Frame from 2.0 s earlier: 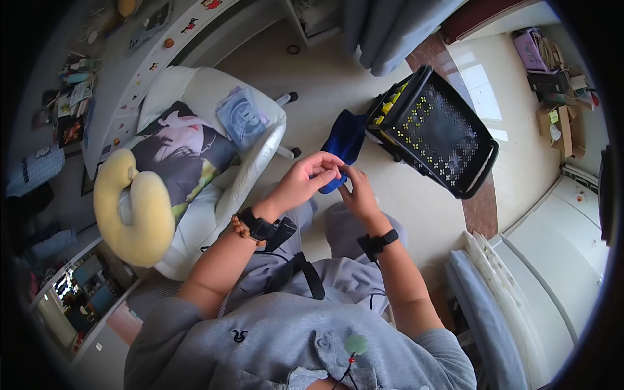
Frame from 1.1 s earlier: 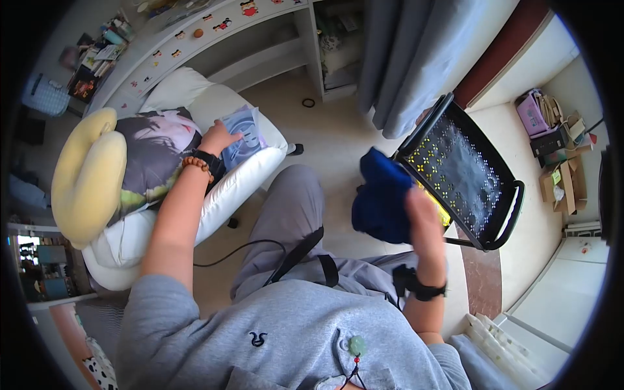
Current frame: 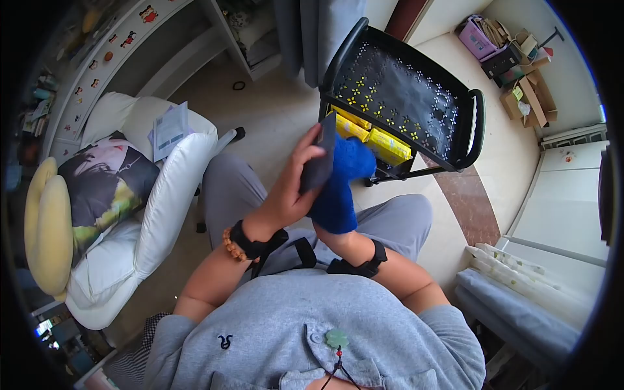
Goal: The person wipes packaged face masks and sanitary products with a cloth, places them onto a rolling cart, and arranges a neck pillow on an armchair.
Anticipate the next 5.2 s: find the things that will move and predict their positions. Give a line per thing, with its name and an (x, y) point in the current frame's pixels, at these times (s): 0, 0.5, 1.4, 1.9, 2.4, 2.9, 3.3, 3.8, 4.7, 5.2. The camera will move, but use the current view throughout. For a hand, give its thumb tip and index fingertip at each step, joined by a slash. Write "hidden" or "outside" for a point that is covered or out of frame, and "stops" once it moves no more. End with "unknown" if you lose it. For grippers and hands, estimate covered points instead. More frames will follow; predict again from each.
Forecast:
blue cloth: (341, 180) (294, 172) (312, 149) (336, 138) (260, 168) (399, 174) (305, 186) (393, 148) (375, 158) (340, 189)
silver-blue face mask packet: (320, 154) (263, 126) (253, 146) (248, 142) (283, 99) (258, 127) (300, 105) (401, 77) (368, 76) (368, 76)
left hand: (322, 176)/(325, 144) (253, 150)/(302, 143) (213, 120)/(242, 107) (235, 143)/(240, 134) (249, 150)/(273, 133) (200, 118)/(238, 102) (265, 85)/(304, 82) (256, 103)/(246, 80) (145, 117)/(140, 113) (167, 147)/(149, 134)
right hand: (320, 176)/(323, 149) (273, 165)/(280, 134) (305, 138)/(295, 131) (342, 119)/(328, 107) (256, 151)/(268, 117) (348, 175)/(340, 142) (315, 194)/(326, 125) (411, 83)/(406, 81) (369, 146)/(387, 111) (351, 193)/(344, 155)

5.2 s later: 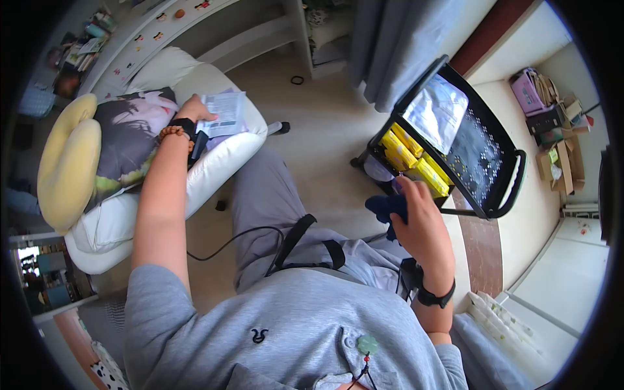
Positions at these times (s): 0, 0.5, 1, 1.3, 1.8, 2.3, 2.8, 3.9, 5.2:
blue cloth: (388, 210) (395, 172) (411, 184) (340, 146) (404, 169) (360, 124) (375, 183) (367, 144) (420, 180)
white Olay face mask packet: (221, 113) (305, 83) (362, 132) (418, 155) (356, 139) (348, 158) (341, 139) (412, 132) (376, 128)
left hand: (216, 119)/(199, 101) (262, 72)/(263, 67) (330, 112)/(354, 108) (330, 151)/(357, 137) (288, 131)/(337, 128) (310, 136)/(349, 130) (287, 113)/(327, 113) (338, 155)/(363, 147) (320, 181)/(337, 120)
right hand: (396, 216)/(402, 179) (461, 197)/(442, 173) (361, 252)/(361, 201) (333, 176)/(343, 132) (411, 163)/(419, 146) (375, 135)/(385, 97) (369, 161)/(377, 153) (345, 173)/(348, 134) (444, 164)/(442, 162)

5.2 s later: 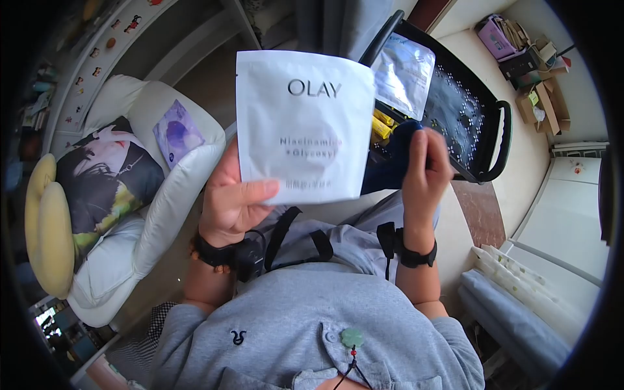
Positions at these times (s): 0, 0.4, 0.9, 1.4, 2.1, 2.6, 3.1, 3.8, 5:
blue cloth: (392, 158) (308, 113) (384, 179) (379, 201) (405, 188) (429, 183) (449, 188) (382, 210) (389, 105)
white Olay face mask packet: (303, 129) (331, 105) (307, 125) (347, 123) (326, 108) (446, 107) (461, 111) stops
purple face mask packet: (177, 133) (177, 133) (177, 133) (177, 133) (177, 133) (177, 133) (177, 133) (179, 134) (350, 169)
left hand: (269, 194)/(273, 117) (296, 191)/(315, 124) (262, 206)/(291, 123) (315, 125)/(331, 115) (276, 109)/(322, 103) (364, 137)/(366, 105) (176, 106)/(177, 79) (172, 127)/(164, 117) (269, 159)/(312, 142)
right hand: (417, 135)/(415, 133) (320, 163)/(301, 133) (396, 147)/(390, 135) (400, 160)/(409, 141) (430, 152)/(420, 133) (469, 132)/(474, 125) (489, 132)/(506, 118) (411, 175)/(423, 152) (417, 124)/(403, 111)

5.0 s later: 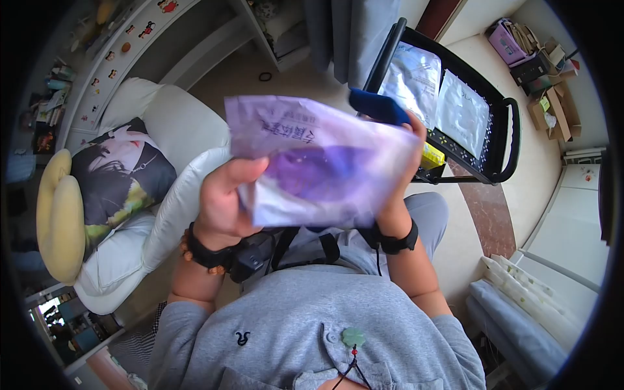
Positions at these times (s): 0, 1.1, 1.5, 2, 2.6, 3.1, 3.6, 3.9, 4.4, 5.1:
blue cloth: (380, 107) (325, 102) (380, 153) (388, 216) (447, 173) (441, 155) (340, 171) (391, 189) (372, 170) (326, 144)
purple face mask packet: (317, 164) (315, 175) (314, 160) (309, 106) (453, 88) (401, 83) hidden hidden hidden hidden
left hand: (253, 157)/(293, 142) (300, 223)/(321, 162) (281, 216)/(307, 163) (309, 176)/(314, 101) (378, 127)/(363, 66) (371, 117)/(352, 78) (383, 192)/(390, 185) (407, 207)/(412, 187) (378, 175)/(372, 180) (332, 144)/(331, 153)
right hand: (409, 125)/(395, 113) (327, 149)/(330, 124) (369, 189)/(375, 172) (377, 200)/(381, 188) (485, 112)/(476, 108) (463, 99)/(462, 95) (334, 157)/(340, 150) (373, 186)/(381, 171) (383, 168)/(377, 166) (376, 157)/(382, 150)

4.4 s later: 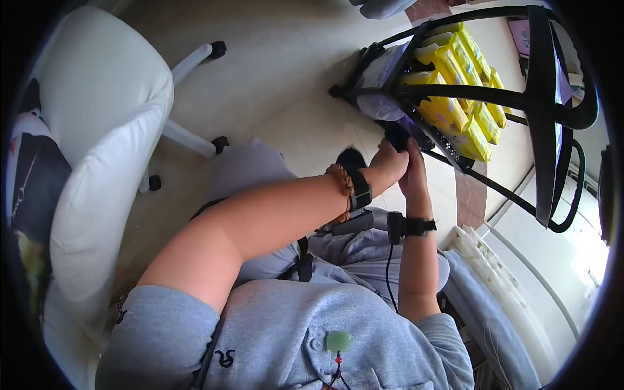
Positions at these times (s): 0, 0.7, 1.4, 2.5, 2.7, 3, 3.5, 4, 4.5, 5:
blue cloth: (393, 136) (335, 87) (344, 49) (317, 69) (313, 100) (327, 114) (371, 154) (372, 71) (401, 48) (496, 120)
lavender sanitary pad pack: (380, 86) (389, 93) (335, 174) (343, 167) stops
dark purple sanitary pad pack: (417, 132) (417, 132) (417, 132) (387, 156) (388, 168) (385, 166) (381, 178) stops
left hand: (404, 149)/(386, 147) (349, 91)/(339, 101) (301, 34)/(317, 35) (320, 54)/(315, 41) (318, 101)/(317, 91) (348, 108)/(344, 104) (358, 165)/(373, 141) (362, 85)/(378, 70) (389, 92)/(420, 68) (468, 102)/(512, 80)
right hand: (411, 140)/(398, 132) (395, 115)/(403, 107) (334, 195)/(351, 169) (387, 186)/(389, 167) (386, 194)/(388, 174) (380, 192)/(381, 174) (390, 155)/(389, 149) (366, 95)/(374, 84) (373, 102)/(373, 98) (474, 134)/(500, 137)

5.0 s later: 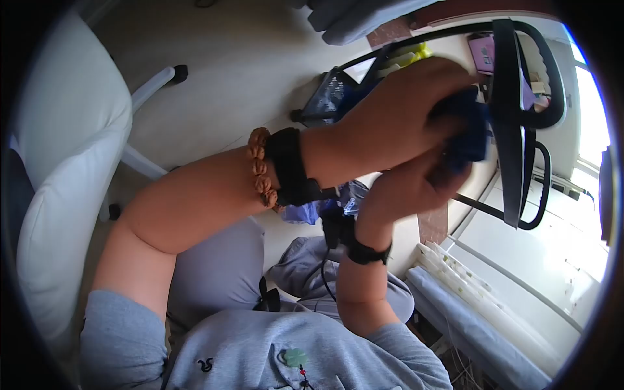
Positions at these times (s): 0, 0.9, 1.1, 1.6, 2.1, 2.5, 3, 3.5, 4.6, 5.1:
blue cloth: (463, 129) (413, 182) (393, 161) (409, 143) (403, 156) (356, 170) (309, 136) (352, 169) (333, 100) (340, 102)
black rolling cart: (453, 109) (430, 127) (432, 121) (440, 113) (438, 115) (428, 99) (423, 106) (423, 128) (401, 111) (404, 119)
left hand: (434, 113)/(480, 85) (383, 181)/(387, 173) (384, 139)/(392, 131) (404, 143)/(423, 131) (384, 172)/(396, 145) (343, 184)/(345, 164) (326, 134)/(305, 120) (371, 125)/(369, 78) (380, 138)/(371, 89) (376, 136)/(377, 89)
right hand: (439, 146)/(466, 146) (430, 186)/(441, 184) (403, 182)/(417, 175) (404, 143)/(421, 137) (423, 148)/(435, 145) (367, 181)/(383, 168) (390, 153)/(391, 151) (367, 156)/(372, 148) (333, 110)/(336, 91) (336, 119)/(341, 103)

